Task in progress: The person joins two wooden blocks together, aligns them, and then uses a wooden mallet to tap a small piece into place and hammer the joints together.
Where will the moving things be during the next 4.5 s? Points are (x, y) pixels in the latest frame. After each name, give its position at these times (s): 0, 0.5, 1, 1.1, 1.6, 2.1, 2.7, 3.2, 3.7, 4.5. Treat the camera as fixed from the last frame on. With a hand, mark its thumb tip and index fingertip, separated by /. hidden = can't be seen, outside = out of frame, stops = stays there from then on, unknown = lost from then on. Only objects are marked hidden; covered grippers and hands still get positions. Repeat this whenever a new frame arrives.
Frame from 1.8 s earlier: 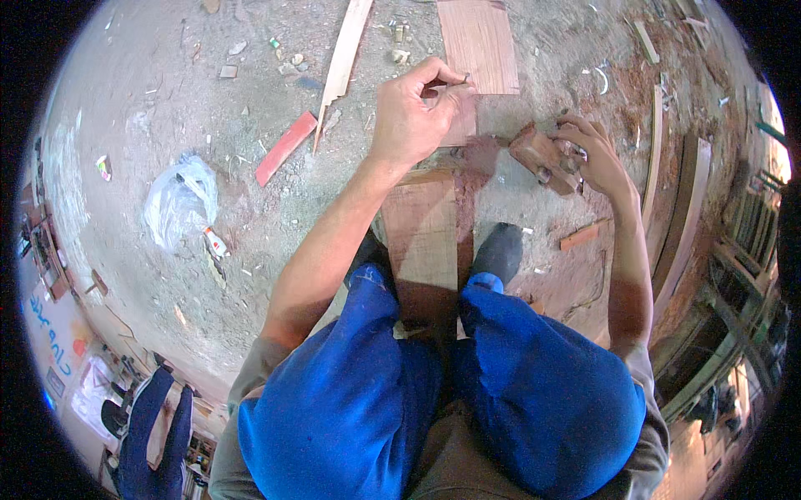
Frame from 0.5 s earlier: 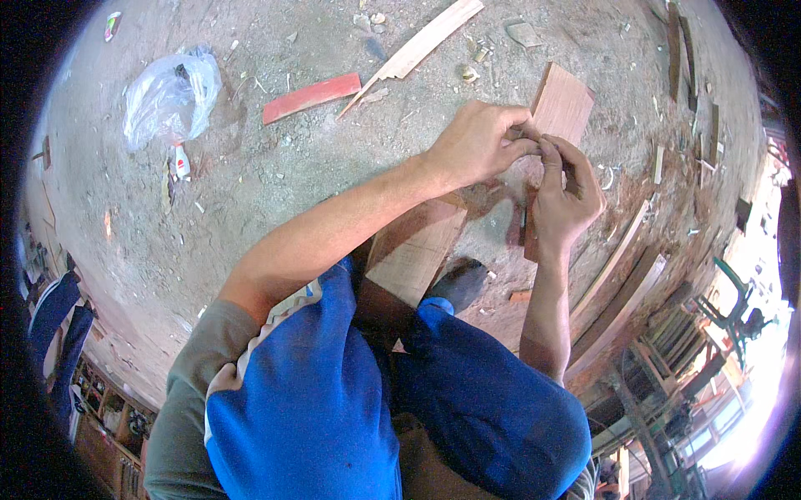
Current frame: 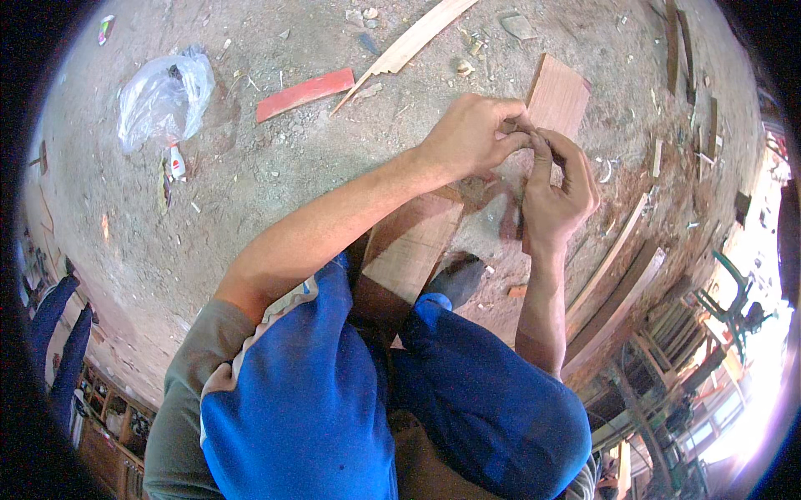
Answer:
wooden mallet: (526, 225) (526, 225) (526, 225) (546, 225) (588, 222) (626, 247) (379, 218) (402, 299) (526, 324) (432, 249)
right hand: (542, 141)/(547, 134) (539, 144)/(545, 134) (579, 233)/(573, 207) (567, 234)/(564, 210) (584, 242)/(585, 233) (606, 239)/(595, 222) (605, 232)/(606, 220) (603, 236)/(599, 225) (628, 254)/(610, 235) (595, 237)/(588, 225)

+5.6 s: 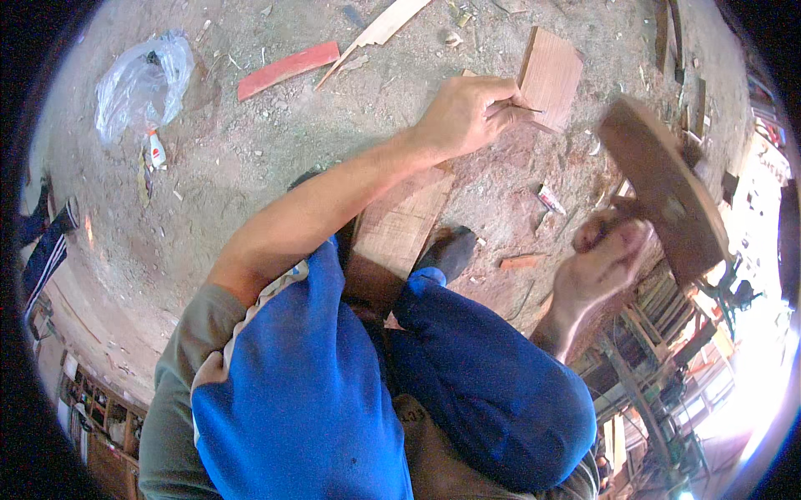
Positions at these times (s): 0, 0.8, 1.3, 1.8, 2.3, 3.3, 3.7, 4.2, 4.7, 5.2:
wooden mallet: (663, 190) (641, 163) (616, 98) (613, 122) (611, 136) (640, 181) (645, 186) (697, 262) (613, 158) (704, 228)
small flat wooden board: (549, 80) (542, 83) (547, 78) (551, 84) (552, 92) (557, 97) (556, 94) (562, 98) (555, 86) (559, 104)
left hand: (527, 116)/(524, 107) (508, 118)/(523, 105) (517, 115)/(523, 102) (513, 117)/(521, 105) (507, 118)/(528, 87) (528, 123)/(550, 65) (525, 126)/(545, 75) (529, 127)/(551, 77) (523, 132)/(543, 91) (527, 124)/(547, 84)
right hand: (629, 219)/(612, 198) (620, 198)/(602, 189) (572, 106)/(575, 123) (554, 121)/(562, 138) (544, 126)/(569, 138) (611, 198)/(598, 196) (606, 208)/(603, 198) (630, 228)/(623, 215) (610, 207)/(610, 195) (632, 206)/(618, 209)

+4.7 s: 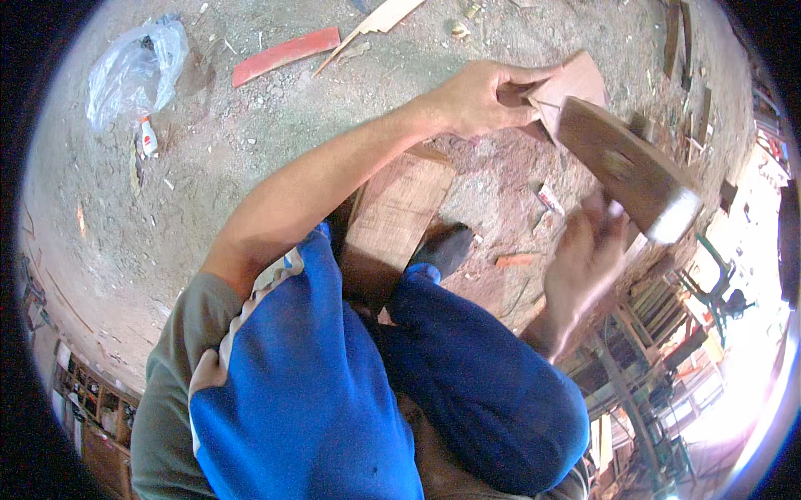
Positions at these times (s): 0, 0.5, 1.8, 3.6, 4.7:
wooden mallet: (626, 169) (711, 250) (656, 416) (475, 186) (462, 186)
small flat wooden board: (569, 87) (573, 107) (563, 435) (420, 173) (414, 165)
thin metal nail: (548, 104) (553, 113) (597, 427) (458, 132) (462, 147)
left hand: (534, 133)/(557, 92) (539, 125)/(562, 85) (606, 417)/(634, 419) (463, 142)/(468, 133) (451, 145)/(458, 135)
right hand: (619, 219)/(619, 205) (642, 220)/(626, 221) (639, 422)/(642, 414) (454, 216)/(452, 209) (442, 213)/(446, 209)

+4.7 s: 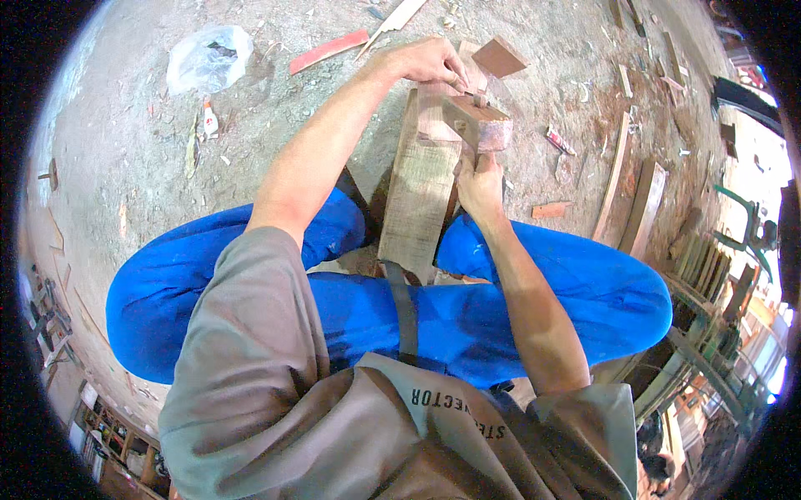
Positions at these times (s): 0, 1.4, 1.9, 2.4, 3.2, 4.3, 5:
wooden mallet: (477, 124) (499, 109) (480, 108) (513, 84) (504, 58) (505, 65) (493, 90)
small flat wooden board: (436, 115) (445, 117) (434, 116) (463, 107) (459, 111) (454, 120) (455, 118)
thin metal nail: (468, 92) hidden (449, 79) hidden hidden hidden hidden
left hand: (459, 90)/(463, 86) (457, 79)/(450, 79) (446, 79)/(455, 75) (466, 83)/(470, 78) (468, 80)/(461, 67) (486, 97)/(445, 33) (473, 108)/(437, 47)
right hand: (467, 149)/(470, 149) (478, 132)/(483, 135) (464, 128)/(461, 132) (507, 118)/(506, 123) (498, 94)/(504, 100) (493, 96)/(504, 98) (483, 117)/(493, 117)

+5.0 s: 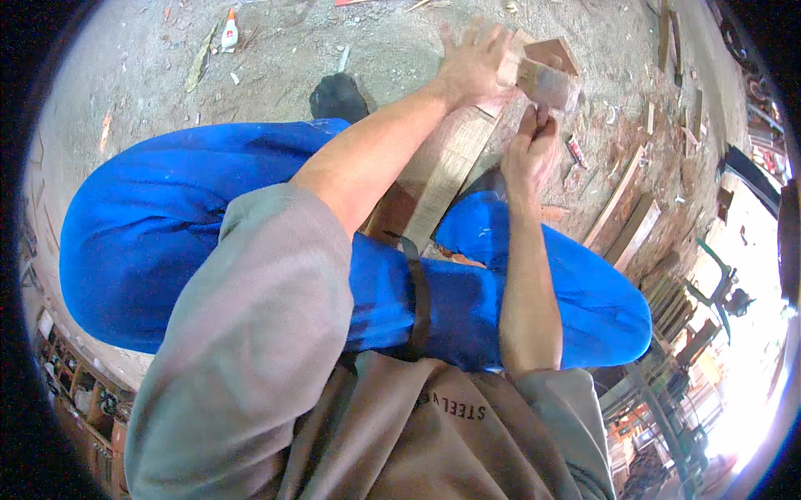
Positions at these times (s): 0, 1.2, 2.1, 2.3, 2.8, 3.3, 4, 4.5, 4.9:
wooden mallet: (548, 85) (645, 105) (629, 95) (640, 85) (581, 69) (549, 58) (545, 91) (549, 99) (617, 88)
small flat wooden board: (496, 97) (498, 99) (494, 100) (495, 97) (488, 97) (474, 92) (494, 94) (516, 105) (512, 86)
left hand: (516, 94)/(502, 25) (529, 71)/(528, 73) (526, 70)/(522, 76) (524, 60)/(521, 66) (521, 53)/(518, 48) (504, 47)/(500, 46) (508, 57)/(503, 52) (492, 91)/(505, 70) (456, 61)/(476, 51)
right hand: (532, 106)/(538, 109) (593, 106)/(581, 114) (591, 105)/(580, 101) (591, 93)/(584, 101) (569, 88)/(560, 106) (531, 86)/(537, 100) (519, 99)/(515, 109) (524, 108)/(516, 110) (598, 97)/(573, 99)

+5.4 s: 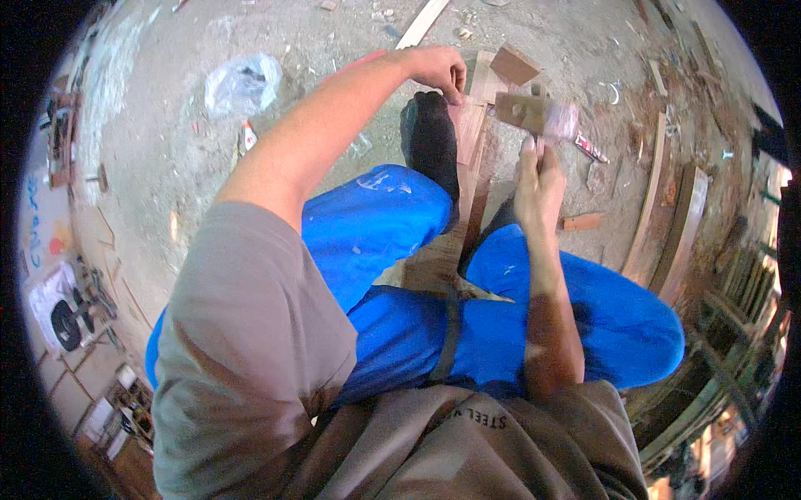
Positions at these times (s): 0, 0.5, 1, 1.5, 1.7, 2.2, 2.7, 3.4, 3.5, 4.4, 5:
wooden mallet: (536, 115) (576, 88) (609, 139) (530, 93) (611, 94) (548, 110) (523, 95) (545, 74) (577, 64) (522, 77) (605, 74)
thin metal nail: (482, 104) hidden hidden hidden hidden (483, 87) (480, 84) (487, 77) (483, 73) (484, 82) (482, 82)
left hand: (453, 108)/(456, 93) (462, 96)/(454, 99) (479, 90)/(469, 94) (470, 93)/(462, 95) (458, 86)/(452, 90) (482, 98)/(472, 91) (477, 88)/(468, 85) (477, 83)/(470, 81) (476, 78)/(469, 76) (480, 87)/(468, 79) (483, 91)/(467, 84)
right hand: (527, 143)/(528, 155) (547, 119)/(541, 134) (534, 141)/(539, 133) (514, 124)/(524, 135) (574, 117)/(571, 136) (529, 146)/(530, 145) (518, 125)/(521, 138) (529, 103)/(527, 118) (544, 96)/(537, 103) (521, 106)/(530, 124) (559, 102)/(541, 105)

